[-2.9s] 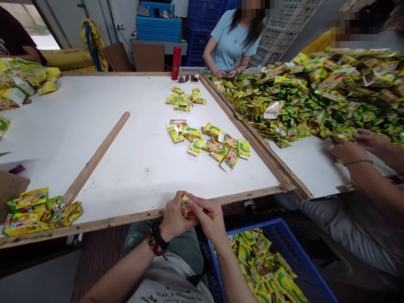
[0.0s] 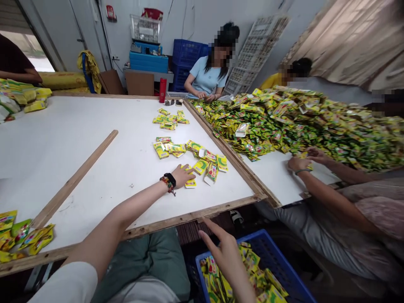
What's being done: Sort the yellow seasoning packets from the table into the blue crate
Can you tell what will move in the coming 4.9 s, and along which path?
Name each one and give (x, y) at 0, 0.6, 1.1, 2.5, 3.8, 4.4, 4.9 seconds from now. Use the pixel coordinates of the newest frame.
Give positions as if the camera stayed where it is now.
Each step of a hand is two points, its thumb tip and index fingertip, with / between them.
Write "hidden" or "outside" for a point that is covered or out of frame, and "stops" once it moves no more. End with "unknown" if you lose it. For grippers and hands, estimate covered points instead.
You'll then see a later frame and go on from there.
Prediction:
yellow seasoning packet: (190, 180) (176, 211) (169, 225) hidden hidden hidden hidden
yellow seasoning packet: (211, 173) (211, 173) (211, 173) (211, 173) (185, 199) (166, 220) (168, 221)
left hand: (185, 179)/(196, 180) (180, 221)/(173, 196) (175, 230)/(171, 213) (185, 233)/(180, 214) (174, 215)/(167, 195) (172, 227)/(162, 205) (175, 226)/(169, 209)
right hand: (205, 230)/(202, 218) (185, 204)/(179, 196) (170, 215)/(169, 199) (215, 234)/(215, 228) (187, 190)/(186, 193) (167, 207)/(166, 199) (169, 212)/(166, 203)

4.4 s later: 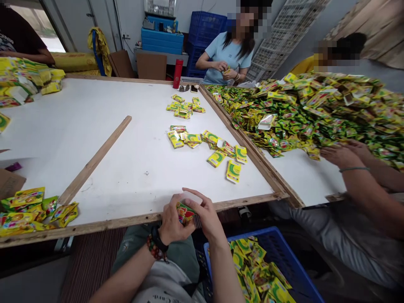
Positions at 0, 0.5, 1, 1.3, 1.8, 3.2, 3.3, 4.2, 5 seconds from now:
yellow seasoning packet: (234, 171) (234, 171) (234, 171) (234, 171) (234, 167) (192, 209) (192, 207) hidden hidden
yellow seasoning packet: (217, 158) (217, 158) (217, 158) (217, 158) (217, 158) (217, 158) (217, 158) (218, 153) (191, 209)
left hand: (188, 217)/(180, 195) (191, 217)/(187, 200) (193, 216)/(186, 198) (192, 220)/(188, 205) (189, 208)/(192, 206) (196, 217)/(190, 198) (195, 215)/(188, 198) (191, 206)/(194, 205) (194, 216)/(189, 195)
right hand: (187, 198)/(185, 190) (189, 203)/(185, 193) (186, 202)/(181, 193) (189, 215)/(180, 201) (235, 179)/(231, 168) (191, 202)/(186, 193) (187, 206)/(184, 191) (206, 153)/(222, 146) (192, 203)/(187, 189)

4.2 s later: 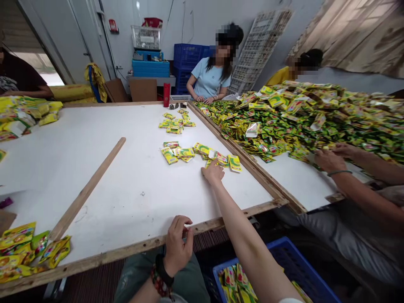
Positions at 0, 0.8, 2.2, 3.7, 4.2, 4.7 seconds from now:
wooden stick: (90, 187) (90, 187) (98, 173) (165, 115) (169, 117) (172, 117)
yellow seasoning packet: (211, 166) (187, 229) hidden hidden hidden hidden
yellow seasoning packet: hidden hidden (247, 176) hidden (228, 199) (228, 199)
bunch of yellow seasoning packets: (176, 121) (176, 121) (176, 121) (176, 121) (183, 124) (184, 127)
left hand: (189, 226)/(192, 224) (194, 237)/(186, 215) (81, 197)/(78, 202) (155, 123)/(153, 124) (159, 121)/(158, 121) (160, 123)/(159, 122)
right hand: (200, 167)/(215, 159) (189, 223)/(182, 209) (243, 200)/(243, 190) unknown

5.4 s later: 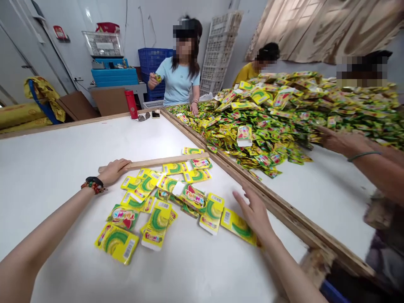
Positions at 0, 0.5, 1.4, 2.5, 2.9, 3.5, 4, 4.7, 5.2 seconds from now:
wooden stick: (157, 162) (131, 173) (151, 192) outside stops
yellow seasoning packet: hidden (196, 166) (231, 191) (194, 266) outside outside outside hidden hidden
yellow seasoning packet: (157, 224) outside outside outside outside outside outside outside outside
yellow seasoning packet: (117, 243) outside outside stops
yellow seasoning packet: (123, 217) outside (72, 302) stops
bunch of yellow seasoning packets: (167, 181) (158, 228) (165, 231) outside stops
left hand: (129, 168)/(131, 164) (96, 195)/(101, 187) (112, 201)/(118, 194) unknown

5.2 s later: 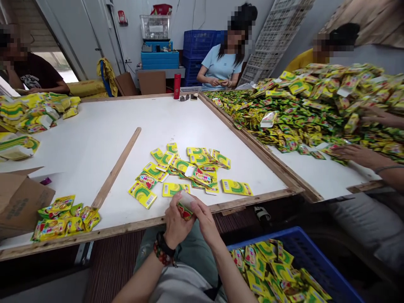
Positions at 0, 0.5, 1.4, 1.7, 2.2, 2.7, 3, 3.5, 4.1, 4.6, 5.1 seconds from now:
yellow seasoning packet: (176, 189) (176, 189) (179, 195) (181, 207) (185, 208) (188, 208) (187, 208) hidden hidden hidden hidden
yellow seasoning packet: (143, 194) (143, 194) (143, 194) (143, 194) (143, 194) (143, 194) (143, 194) (146, 196) (170, 204) (186, 211) (188, 215)
left hand: (191, 210)/(180, 196) (191, 210)/(183, 197) (175, 199)/(183, 190) (186, 212)/(188, 200) (192, 209)/(180, 198) (195, 212)/(186, 203) (195, 211)/(185, 203) (150, 193)/(139, 186) (181, 210)/(162, 188) (192, 211)/(178, 201) (197, 217)/(186, 203)
right hand: (189, 202)/(182, 195) (182, 203)/(177, 194) (220, 216)/(214, 204) (191, 202)/(181, 199) (185, 202)/(182, 192) (185, 205)/(179, 196) (185, 203)/(179, 195) (227, 222)/(226, 219) (168, 212)/(159, 194) (195, 209)/(183, 204) (191, 212)/(182, 202)

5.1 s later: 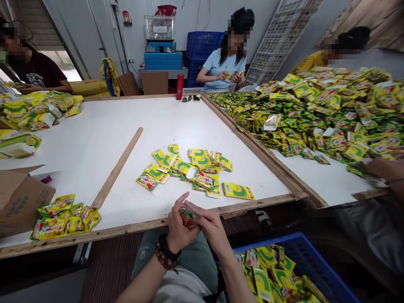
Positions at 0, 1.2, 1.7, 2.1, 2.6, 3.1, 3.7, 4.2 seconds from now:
yellow seasoning packet: (147, 181) (147, 181) (150, 185) (153, 194) (184, 208) (203, 217) (203, 212) (199, 212)
yellow seasoning packet: hidden (248, 160) (248, 160) (227, 159) (240, 163) stops
left hand: (198, 221)/(187, 206) (192, 217)/(189, 207) (144, 192)/(157, 182) (149, 201)/(150, 190) (188, 213)/(181, 201) (207, 218)/(202, 199) (206, 214)/(197, 198) (205, 215)/(201, 203)
right hand: (193, 216)/(183, 205) (189, 219)/(179, 203) (255, 190)/(256, 183) (237, 164)/(238, 160) (253, 223)/(248, 216) (204, 219)/(194, 203) (204, 209)/(196, 196) (197, 212)/(189, 199)

